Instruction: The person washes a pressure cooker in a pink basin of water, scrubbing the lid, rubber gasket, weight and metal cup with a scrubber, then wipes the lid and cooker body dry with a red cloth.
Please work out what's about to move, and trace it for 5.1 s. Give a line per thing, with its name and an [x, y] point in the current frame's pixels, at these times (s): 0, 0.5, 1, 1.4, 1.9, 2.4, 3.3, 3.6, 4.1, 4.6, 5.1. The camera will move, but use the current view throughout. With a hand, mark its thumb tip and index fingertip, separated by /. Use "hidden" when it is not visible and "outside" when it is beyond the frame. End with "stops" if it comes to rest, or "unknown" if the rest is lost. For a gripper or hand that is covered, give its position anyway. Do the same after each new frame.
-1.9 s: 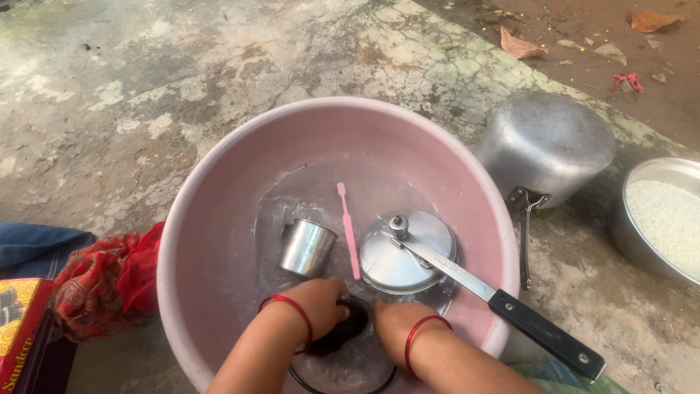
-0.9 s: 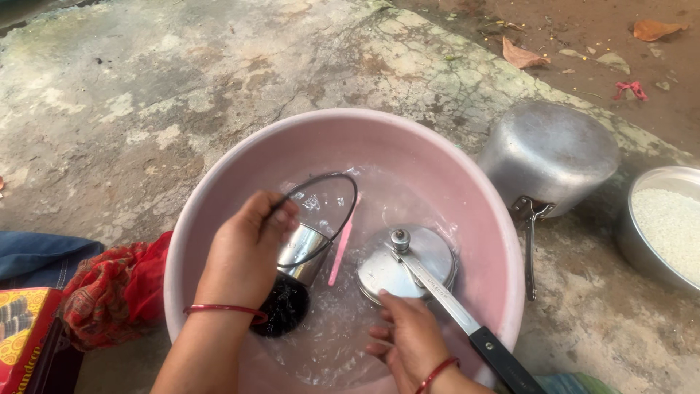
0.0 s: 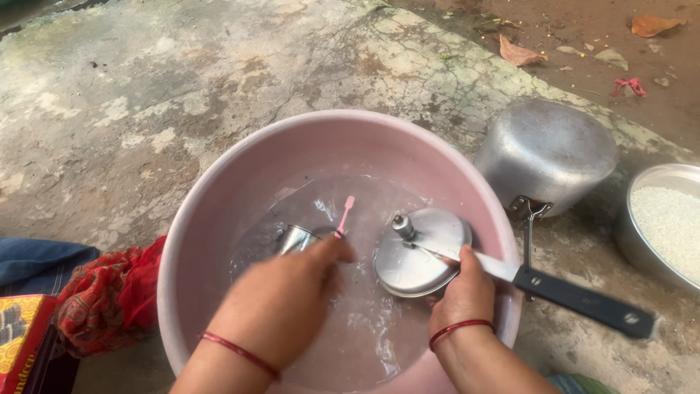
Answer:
pressure cooker lid with black handle: [422, 253] [428, 244] [409, 259] [379, 278] [377, 295] [388, 313] [394, 279] [400, 272] [431, 241] [430, 232] [444, 231]
black rubber gasket ring: [350, 270] [375, 292] stops
small steel cup: [296, 242] [312, 253] [311, 232] [349, 218] [360, 229] [375, 247] [323, 254] [335, 235] [278, 285] stops
pink toothbrush: [343, 219] [343, 219] [343, 219] [343, 219] [343, 219] [343, 219] [343, 219] [343, 219] [343, 219] [377, 211] [435, 242]
left hand: [326, 286]/[341, 265] [319, 280]/[301, 227] [315, 264]/[294, 200] [333, 252]/[347, 178] [340, 247]/[347, 155] [337, 247]/[342, 139] [318, 275]/[331, 218] [330, 255]/[332, 195] [345, 286]/[326, 242] [350, 243]/[349, 224] [410, 270]/[402, 268]
right hand: [470, 249]/[454, 256] [469, 239]/[456, 241] [423, 230]/[426, 218] [383, 276]/[371, 250] [377, 265]/[371, 257] [384, 250]/[388, 243] [411, 261]/[417, 245] [416, 256]/[423, 240] [431, 240]/[439, 222] [450, 232]/[463, 214] [464, 229]/[483, 225]

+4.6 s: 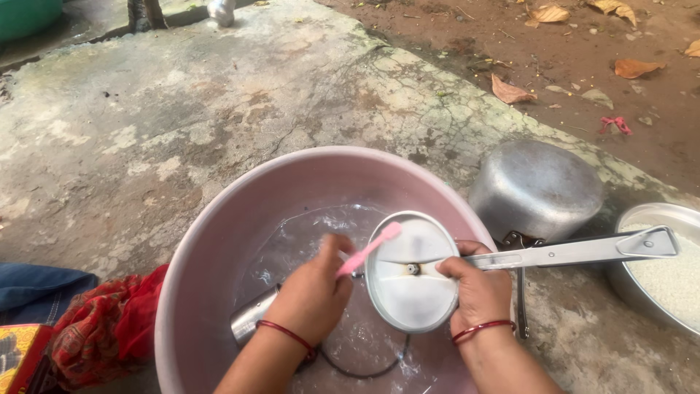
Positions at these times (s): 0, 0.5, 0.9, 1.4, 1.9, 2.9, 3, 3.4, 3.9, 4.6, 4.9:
pink toothbrush: [363, 253] [414, 282] [413, 274] [432, 293] [430, 272] [384, 275] [401, 288] [383, 272] [395, 282] [398, 259] [422, 281]
left hand: [343, 276]/[343, 257] [400, 303]/[393, 301] [394, 302]/[393, 295] [405, 307]/[401, 304] [411, 306]/[407, 306] [366, 306]/[362, 302] [374, 306]/[369, 303] [371, 303]/[367, 295] [364, 301]/[363, 297] [369, 298]/[369, 280] [394, 318]/[400, 294]
right hand: [440, 266]/[452, 248] [453, 263]/[471, 259] [456, 264]/[473, 263] [456, 261]/[473, 265] [457, 253]/[462, 261] [464, 262]/[476, 263] [466, 265]/[475, 265] [468, 267]/[480, 268] [465, 267]/[477, 267] [462, 266]/[469, 261] [461, 268]/[470, 268]

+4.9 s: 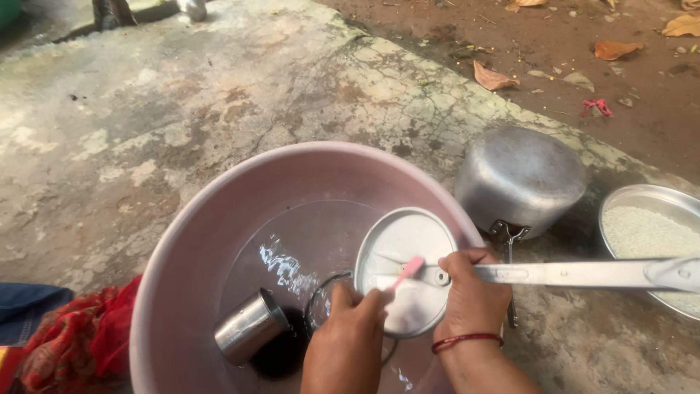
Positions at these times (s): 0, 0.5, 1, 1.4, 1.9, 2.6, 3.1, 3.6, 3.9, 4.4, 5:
pressure cooker lid with black handle: [407, 271] [404, 277] [392, 280] [398, 279] [405, 264] [380, 290] [375, 282] [394, 281] [393, 267] [403, 273] [384, 272]
pink toothbrush: [400, 278] [388, 283] [348, 266] [364, 280] [335, 357] stops
left hand: [380, 314]/[385, 289] [376, 310]/[378, 294] [350, 289]/[353, 273] [357, 310]/[362, 287] [349, 334]/[350, 329] [374, 355]/[384, 341] [344, 298]/[343, 290] [348, 286]/[358, 276] [326, 347]/[330, 330] [337, 375]/[336, 366] [334, 292]/[349, 288]
right hand: [446, 259]/[455, 259] [443, 261]/[453, 262] [434, 266]/[440, 263] [432, 263]/[441, 256] [423, 256]/[432, 246] [416, 264]/[425, 268] [416, 240]/[418, 267] [424, 233]/[427, 270] [443, 229]/[432, 249] [459, 224]/[443, 258] [449, 227]/[429, 260]

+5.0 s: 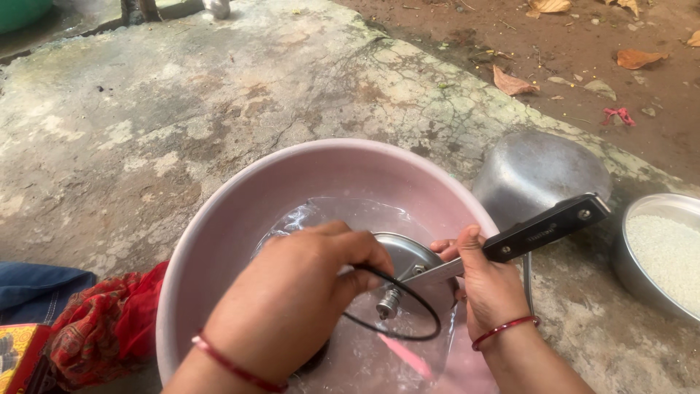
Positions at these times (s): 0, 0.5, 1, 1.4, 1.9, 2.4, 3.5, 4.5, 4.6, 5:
pressure cooker lid with black handle: [407, 268] [415, 288] [383, 273] [394, 270] [403, 272] [403, 273] [410, 264] [383, 270] stops
black rubber gasket ring: [385, 301] [435, 311] [441, 276] [408, 273] [416, 285] [399, 288] [390, 269] [380, 270] stops
left hand: [368, 281]/[381, 278] [390, 277]/[411, 264] [377, 226]/[388, 212] [348, 242]/[356, 230] [358, 260]/[364, 251] [344, 264]/[348, 256] [335, 243]/[339, 233] [330, 222]/[335, 212] [328, 223]/[333, 213] [327, 225]/[334, 218]
right hand: [474, 226]/[451, 258] [410, 264]/[413, 276] [380, 291]/[392, 282] [420, 269]/[415, 253] [443, 252]/[429, 249] [443, 265]/[431, 248] [440, 258]/[441, 243] [441, 256]/[427, 240] [443, 253]/[429, 240] [438, 245]/[421, 237]

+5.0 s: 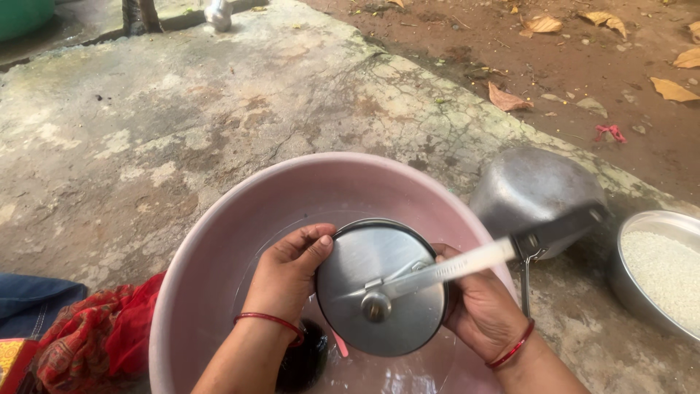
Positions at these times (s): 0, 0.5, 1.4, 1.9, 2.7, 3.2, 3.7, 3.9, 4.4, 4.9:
pressure cooker lid with black handle: [381, 288] [389, 303] [385, 302] [399, 315] [413, 296] [412, 317] [366, 387] outside outside outside
black rubber gasket ring: [381, 287] [389, 301] [385, 302] [399, 315] [414, 297] [413, 319] [366, 387] outside outside hidden
left hand: [327, 238]/[334, 231] [341, 244]/[349, 242] [307, 235]/[347, 248] [358, 280]/[364, 290] [369, 265]/[378, 273] [352, 347]/[346, 325] outside/[301, 361] outside/[300, 378] outside/[306, 374] outside/[291, 385]
right hand: [436, 258]/[420, 251] [446, 261]/[432, 263] [440, 259]/[427, 262] [443, 294]/[433, 289] [468, 259]/[455, 256] [481, 332]/[483, 314] outside outside outside outside

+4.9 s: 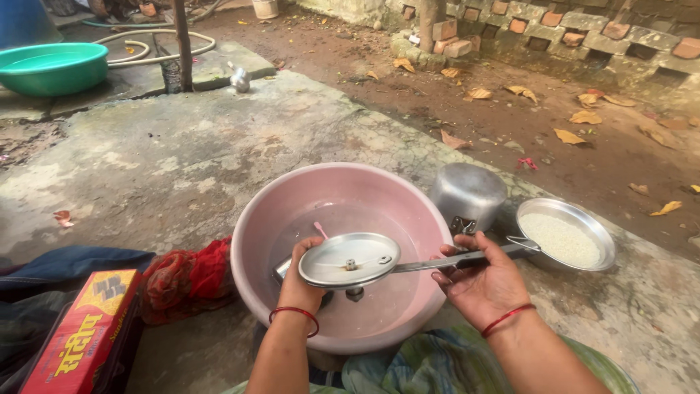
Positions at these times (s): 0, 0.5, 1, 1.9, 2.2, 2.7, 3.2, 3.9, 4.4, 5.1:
pressure cooker lid with black handle: [349, 260] [393, 251] [394, 239] [379, 249] [378, 254] [372, 262] [368, 255] [370, 259] [377, 264] [372, 252]
small steel cup: [283, 271] [283, 271] [309, 259] [342, 225] [348, 216] [372, 167] [368, 153] [302, 248] [312, 247] [347, 217]
left hand: [332, 267]/[326, 241] [346, 263]/[341, 233] [315, 269]/[304, 237] [344, 232]/[346, 188] [350, 224]/[350, 177] [368, 185]/[382, 134] [354, 174]/[379, 118] [301, 254]/[293, 226] [313, 257]/[312, 222] [337, 213]/[350, 184]
right hand: [480, 235]/[462, 243] [416, 252]/[411, 240] [411, 240]/[420, 222] [406, 236]/[404, 236] [402, 228]/[403, 232] [383, 206]/[381, 207] [355, 180]/[353, 181] [374, 214]/[378, 231] [394, 234]/[395, 240] [388, 231]/[377, 227]

